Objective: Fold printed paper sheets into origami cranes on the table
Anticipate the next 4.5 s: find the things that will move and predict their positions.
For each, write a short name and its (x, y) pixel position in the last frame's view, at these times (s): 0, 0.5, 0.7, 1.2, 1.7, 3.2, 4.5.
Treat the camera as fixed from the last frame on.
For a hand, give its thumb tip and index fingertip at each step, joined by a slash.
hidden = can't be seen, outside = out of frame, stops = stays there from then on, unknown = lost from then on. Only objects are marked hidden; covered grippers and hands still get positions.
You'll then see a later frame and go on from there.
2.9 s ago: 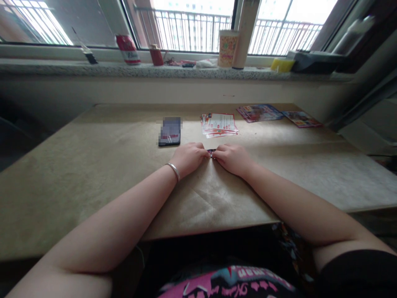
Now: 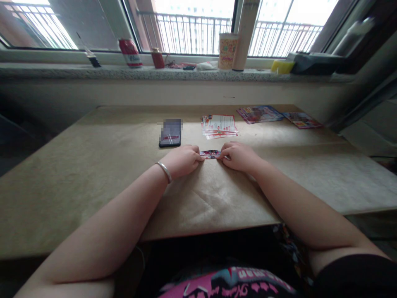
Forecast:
left hand: (198, 161)/(203, 163) (201, 159)/(202, 161) (203, 159)/(200, 160) (208, 157)/(208, 157) (209, 156)/(206, 157) (209, 154)/(208, 153) (207, 155)/(207, 157)
right hand: (223, 159)/(218, 160) (220, 160)/(217, 160) (215, 160)/(213, 158) (213, 157)/(213, 158) stops

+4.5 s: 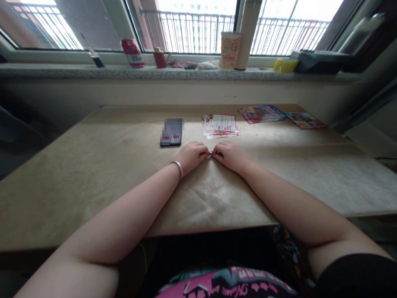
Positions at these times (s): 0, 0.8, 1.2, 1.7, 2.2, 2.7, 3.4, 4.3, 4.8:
left hand: (207, 155)/(207, 157) (205, 153)/(206, 154) (208, 152)/(207, 154) (201, 152)/(202, 153) (196, 151)/(198, 152) (203, 153)/(204, 154) (206, 153)/(207, 154) (208, 156)/(210, 155) (211, 158)/(210, 158)
right hand: (214, 155)/(214, 155) (215, 154)/(215, 153) (215, 153)/(217, 154) (222, 153)/(222, 154) (224, 152)/(224, 153) (215, 155)/(215, 154) (216, 151)/(215, 152) (216, 154)/(216, 154) (216, 157)/(217, 157)

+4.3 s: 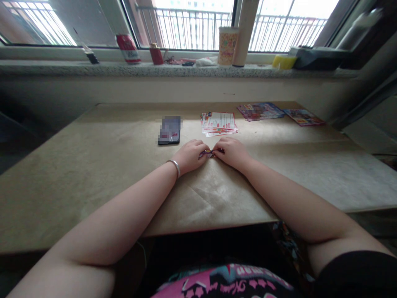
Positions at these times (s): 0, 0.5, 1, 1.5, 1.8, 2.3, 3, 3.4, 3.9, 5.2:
left hand: (207, 154)/(209, 153) (210, 156)/(209, 156) (208, 156)/(209, 157) (205, 156)/(210, 158) (208, 157)/(213, 158) (208, 158)/(216, 156) (211, 163)/(216, 156) (211, 163)/(214, 155) (212, 163)/(210, 154) (208, 159)/(209, 156)
right hand: (214, 151)/(214, 152) (215, 154)/(215, 155) (214, 155)/(215, 156) (219, 155)/(219, 156) (218, 150)/(217, 150) (217, 150)/(219, 146) (217, 149)/(214, 143) (216, 150)/(216, 141) (217, 154)/(213, 154) (214, 157)/(212, 156)

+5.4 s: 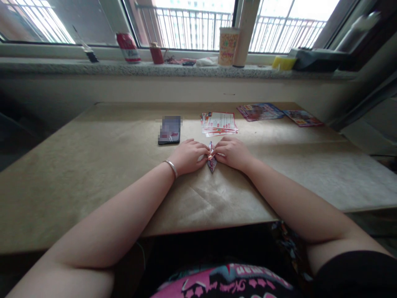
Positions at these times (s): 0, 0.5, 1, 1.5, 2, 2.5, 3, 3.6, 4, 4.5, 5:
left hand: (208, 159)/(209, 156) (211, 157)/(210, 158) (210, 155)/(207, 156) (210, 152)/(207, 156) (210, 152)/(206, 155) (209, 153)/(206, 152) (210, 154)/(207, 155) (209, 154)/(207, 156) (210, 154)/(205, 155) (208, 155)/(204, 149) (209, 154)/(208, 152)
right hand: (214, 156)/(212, 156) (217, 155)/(214, 157) (217, 156)/(215, 158) (215, 152)/(216, 154) (214, 151)/(216, 151) (213, 151)/(215, 145) (216, 156)/(216, 156) (214, 153)/(217, 156) (214, 152)/(217, 155) stops

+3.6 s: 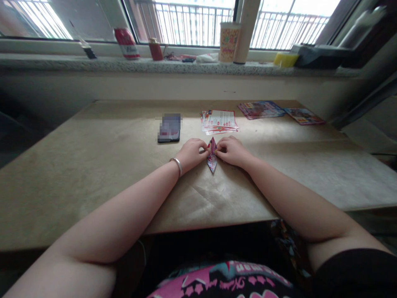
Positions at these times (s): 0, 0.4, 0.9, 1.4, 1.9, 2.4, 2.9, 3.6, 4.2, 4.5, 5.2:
right hand: (215, 152)/(217, 155) (214, 151)/(217, 153) (213, 149)/(215, 151) (213, 149)/(217, 151) (214, 149)/(215, 149) (215, 151)/(214, 151) (219, 151)/(214, 153) (219, 151)/(214, 153) (222, 150)/(214, 152) (217, 148)/(213, 148) (213, 154)/(212, 153)

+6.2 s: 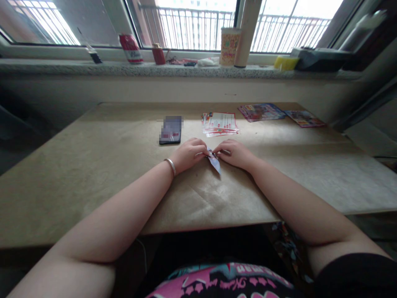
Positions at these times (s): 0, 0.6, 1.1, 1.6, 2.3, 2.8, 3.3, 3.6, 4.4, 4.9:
folded colorful printed paper: (213, 161) (212, 159) (212, 158) (211, 156) (211, 152) stops

